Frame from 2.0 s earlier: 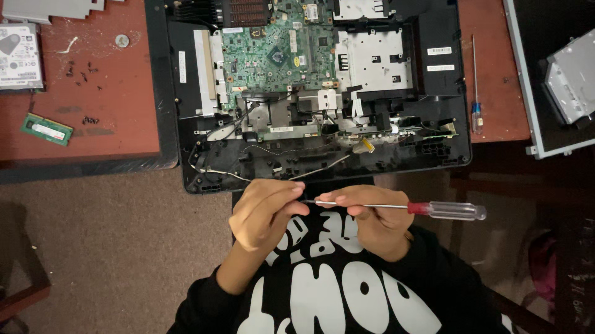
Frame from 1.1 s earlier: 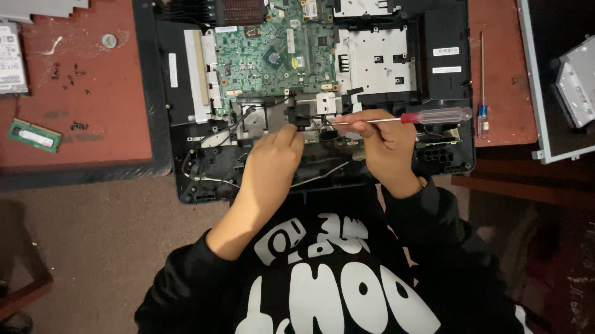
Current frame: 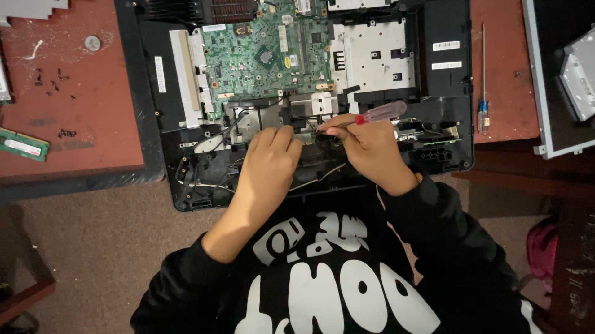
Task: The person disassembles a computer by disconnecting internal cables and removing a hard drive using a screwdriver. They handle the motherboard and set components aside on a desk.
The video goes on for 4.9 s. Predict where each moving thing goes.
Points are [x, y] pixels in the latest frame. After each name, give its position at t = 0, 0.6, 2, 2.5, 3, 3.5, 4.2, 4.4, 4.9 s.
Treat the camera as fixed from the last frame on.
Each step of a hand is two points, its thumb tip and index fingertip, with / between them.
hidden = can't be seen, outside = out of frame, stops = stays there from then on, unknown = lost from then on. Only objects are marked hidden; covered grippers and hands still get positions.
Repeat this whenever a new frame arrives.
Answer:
screwdriver with red and clear handle: [363, 119] [352, 120] [331, 133] [327, 139] [324, 140] [326, 134] [318, 135] [327, 127] [321, 132]
left hand: [291, 152]/[293, 149] [288, 153]/[292, 148] [319, 154]/[319, 121] [314, 143]/[312, 132] [294, 152]/[292, 147] [303, 164]/[300, 144] stops
right hand: [328, 129]/[331, 139] [324, 128]/[332, 143] [314, 136]/[328, 137] [350, 141]/[336, 115] [315, 131]/[352, 130] [340, 143]/[337, 124] [332, 138]/[305, 123] [316, 125]/[325, 119] [311, 141]/[336, 129]

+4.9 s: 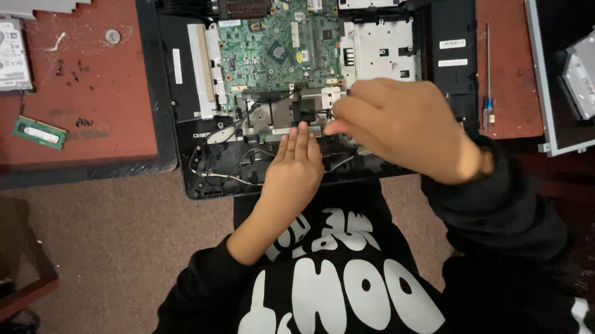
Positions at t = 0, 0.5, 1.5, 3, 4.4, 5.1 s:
screwdriver with red and clear handle: [335, 118] [339, 118] [337, 115] [343, 108] [352, 115] [403, 103]
left hand: [311, 155]/[310, 137] [313, 157]/[310, 138] [310, 155]/[310, 138] [307, 147]/[310, 140] [293, 151]/[309, 132] [298, 159]/[308, 140]
right hand: [325, 127]/[349, 115] [353, 115]/[340, 101] [332, 109]/[352, 96] [335, 111]/[365, 109] [356, 110]/[367, 110] [433, 111]/[433, 123]

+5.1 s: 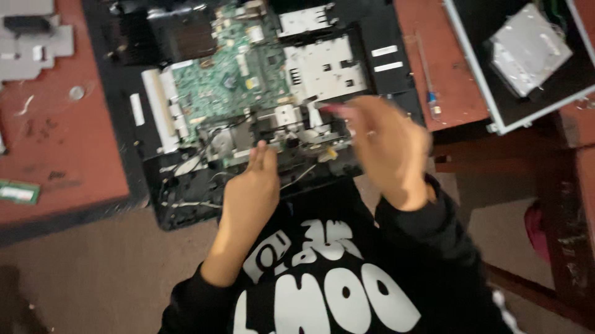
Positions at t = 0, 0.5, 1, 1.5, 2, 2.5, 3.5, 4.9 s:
screwdriver with red and clear handle: [330, 109] [491, 116] [465, 68] [493, 71] [338, 186] [304, 208] [340, 202] [355, 117]
left hand: [264, 176]/[270, 157] [277, 170]/[271, 157] [273, 167]/[268, 152] [270, 164]/[269, 150] [309, 201]/[303, 188] [270, 198]/[266, 197] [241, 186]/[244, 196] [296, 187]/[260, 157]
right hand: [355, 111]/[362, 122] [489, 121]/[491, 119] [468, 72]/[460, 63] [482, 70]/[476, 63] [303, 195]/[298, 194] [319, 206]/[306, 188] [353, 209]/[346, 200] [318, 132]/[309, 135]

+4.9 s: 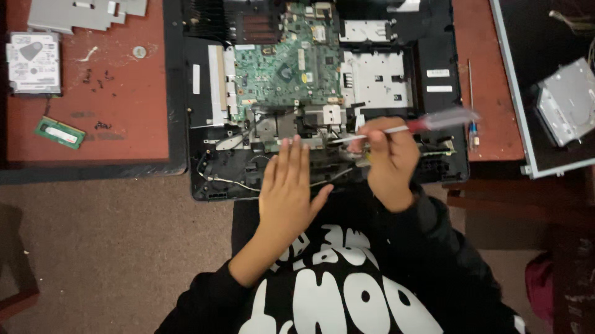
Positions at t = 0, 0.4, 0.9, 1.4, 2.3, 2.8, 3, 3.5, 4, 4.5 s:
screwdriver with red and clear handle: [415, 125] [301, 122] [293, 132] [283, 135] [252, 135] [248, 137] [252, 138] [253, 139] stops
left hand: [331, 185]/[304, 149] [338, 196]/[305, 156] [337, 197]/[305, 161] [333, 195]/[305, 165] [254, 133]/[262, 116] [248, 150]/[266, 128] [251, 142]/[263, 134] [269, 140]/[256, 111] [269, 142]/[268, 142] [267, 138]/[273, 137]
right hand: [376, 133]/[362, 135] [278, 134]/[281, 142] [282, 143]/[286, 148] [270, 144]/[275, 145] [300, 123]/[251, 119] [261, 143]/[252, 125] [264, 134]/[261, 135] [270, 148]/[264, 134] [266, 147]/[277, 132] [262, 152]/[275, 135]

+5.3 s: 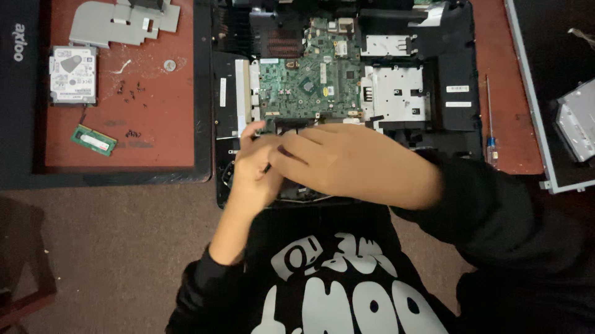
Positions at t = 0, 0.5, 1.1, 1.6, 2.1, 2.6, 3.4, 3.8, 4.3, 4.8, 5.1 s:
screwdriver with red and clear handle: [277, 154] [275, 151] [285, 152] [294, 132] hidden hidden [453, 156] [438, 156] [435, 154] [429, 153] [426, 152]
silver coin cell battery: [169, 65] [169, 65] [169, 65] [169, 65] [169, 65] [169, 65] [303, 53] [300, 54] [291, 61] [288, 59] [294, 56]
left hand: [284, 157]/[283, 168] [279, 146]/[278, 164] [295, 150]/[304, 162] [257, 162]/[265, 159] outside [195, 104]/[207, 99] [293, 63]/[298, 49] [291, 60]/[300, 51] [285, 69]/[289, 62] [284, 67]/[285, 63] [289, 70]/[289, 72]
right hand: [300, 153]/[286, 154] [282, 140]/[293, 149] [302, 155]/[304, 161] [288, 130]/[326, 145] unknown

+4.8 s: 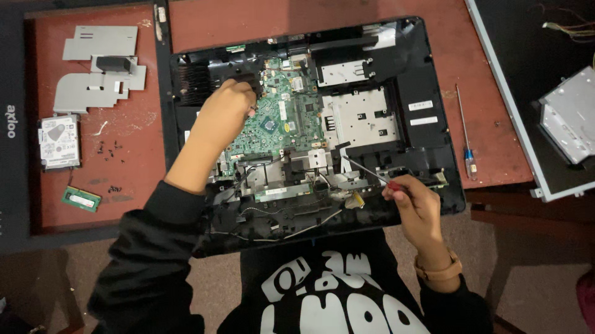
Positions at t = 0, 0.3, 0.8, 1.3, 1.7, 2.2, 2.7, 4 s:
screwdriver with red and clear handle: [393, 186] [390, 185] [382, 183] [377, 179] [369, 180] [354, 109] [331, 88] [326, 91]
green RAM module: [81, 199] [81, 199] [81, 199] [81, 199] [91, 197] [175, 157] [288, 123] [294, 117]
left hand: [249, 111]/[249, 108] [253, 115]/[253, 117] [231, 133]/[239, 99] [108, 198]/[91, 196] [111, 209]/[71, 186] [180, 184]/[160, 143] [286, 144]/[282, 108] [282, 122]/[287, 93]
right hand: [396, 190]/[388, 190] [392, 188]/[387, 187] [384, 185]/[381, 183] [375, 190]/[385, 181] [372, 188]/[377, 181] [330, 128]/[345, 131] [316, 120]/[327, 106] [314, 116]/[323, 109]

